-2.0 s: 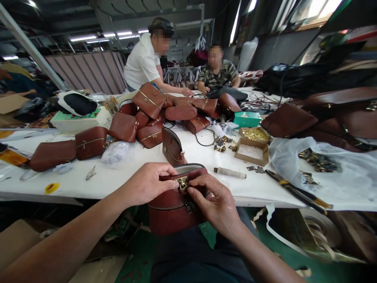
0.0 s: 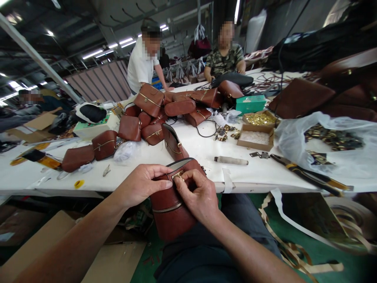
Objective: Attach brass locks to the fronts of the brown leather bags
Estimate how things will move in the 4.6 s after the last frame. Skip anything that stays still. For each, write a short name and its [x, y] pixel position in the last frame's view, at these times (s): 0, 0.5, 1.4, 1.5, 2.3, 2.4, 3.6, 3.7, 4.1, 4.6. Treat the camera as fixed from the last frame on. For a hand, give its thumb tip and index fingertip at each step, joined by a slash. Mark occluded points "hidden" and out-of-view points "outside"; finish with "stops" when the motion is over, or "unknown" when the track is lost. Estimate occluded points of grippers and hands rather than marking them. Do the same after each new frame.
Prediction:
brown leather bag: [174, 206] [180, 170] [200, 203] [201, 201] [195, 193] stops
small metal backing plate: [254, 154] [254, 154] [254, 154] [254, 154] [254, 154] [254, 154] [212, 187] stops
left hand: [173, 185]/[177, 175] [168, 184]/[176, 178] [216, 205]/[214, 208] [215, 202]/[212, 205] [214, 215]/[214, 191] [212, 218]/[214, 192] [207, 209]/[211, 189] [207, 208]/[211, 187] [206, 206]/[212, 189] [206, 203]/[212, 190]
right hand: [178, 178]/[181, 183] [180, 183]/[180, 185] [225, 190]/[224, 195] [226, 189]/[224, 192] [220, 184]/[223, 190] [220, 186]/[222, 192] [213, 180]/[211, 180] [211, 182]/[209, 184] [212, 183]/[206, 184] [214, 182]/[211, 184]

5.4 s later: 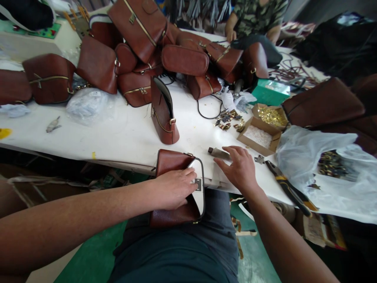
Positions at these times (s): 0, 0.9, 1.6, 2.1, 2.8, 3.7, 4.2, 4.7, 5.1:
brown leather bag: [178, 189] [176, 188] hidden hidden [177, 213] [220, 209] [216, 213] [217, 211] [221, 214]
small metal backing plate: [198, 185] [197, 184] hidden hidden [201, 193] [199, 186] stops
tape-wrapped hand tool: [220, 154] [212, 174] [215, 181] [210, 178] [218, 201] [199, 159] [218, 175] [224, 175] [221, 180]
right hand: [218, 158]/[221, 150] [206, 162]/[207, 172] [206, 174]/[206, 182] [205, 173]/[206, 182] [204, 208]/[205, 205] [189, 168]/[195, 167] [221, 162]/[218, 172] [235, 159]/[230, 169] [226, 173]/[223, 181]

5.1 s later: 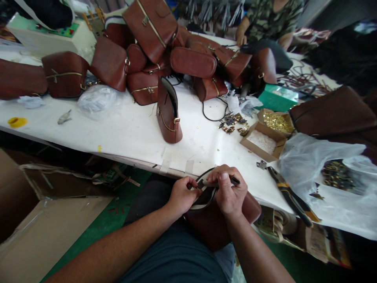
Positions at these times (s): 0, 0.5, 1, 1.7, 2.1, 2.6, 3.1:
brown leather bag: [218, 215] [217, 218] [202, 205] [192, 220] [204, 211] [198, 214] [185, 210]
small metal backing plate: [201, 185] [201, 184] [194, 185] [199, 203] [203, 201] [202, 199] [197, 193]
tape-wrapped hand tool: [220, 181] [231, 187] [229, 153] [233, 172] stops
white tape strip: hidden hidden hidden [251, 229] [258, 218] [258, 212] [271, 239]
left hand: [200, 191]/[196, 188] [199, 192]/[194, 189] [189, 189]/[183, 189] [191, 201]/[191, 201] [189, 199]/[195, 202] [189, 196]/[197, 198] [187, 190]/[192, 186]
right hand: [225, 174]/[222, 182] [220, 180]/[217, 186] [224, 151]/[229, 155] [270, 212]/[264, 214] [268, 215]/[257, 213] [263, 214]/[256, 213] [222, 206]/[219, 208]

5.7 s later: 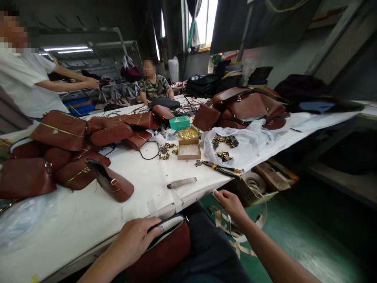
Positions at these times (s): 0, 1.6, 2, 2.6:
brown leather bag: [162, 248] [197, 174] [233, 103] [244, 66]
right hand: [214, 189]/[218, 199] [224, 154]/[220, 155] [252, 91]/[255, 90] [159, 157]/[158, 167]

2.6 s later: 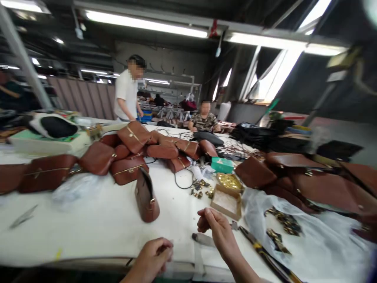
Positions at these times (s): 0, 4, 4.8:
brown leather bag: [147, 197] [118, 195] [144, 224]
right hand: [205, 208]/[196, 216] [84, 220]/[91, 208] [173, 216]/[174, 203]

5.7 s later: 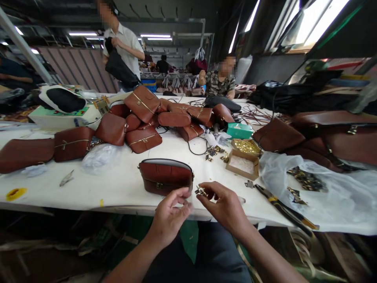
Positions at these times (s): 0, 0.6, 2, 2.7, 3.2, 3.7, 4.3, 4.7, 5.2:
brass lock: [201, 192] [179, 218] [184, 216] [173, 223] [175, 219] [168, 186] [168, 181] [168, 179] [166, 178]
left hand: [191, 205]/[189, 194] [175, 224]/[174, 207] [181, 227]/[178, 199] [167, 232]/[169, 232] [167, 222]/[168, 219] [155, 173]/[158, 166] [155, 180]/[163, 177] [157, 183]/[166, 180] [157, 184]/[160, 182]
right hand: [201, 193]/[199, 187] [181, 224]/[181, 218] [186, 220]/[188, 222] [173, 230]/[177, 230] [176, 224]/[179, 226] [168, 189]/[170, 193] [168, 183]/[169, 186] [167, 183]/[168, 186] [166, 181]/[169, 185]

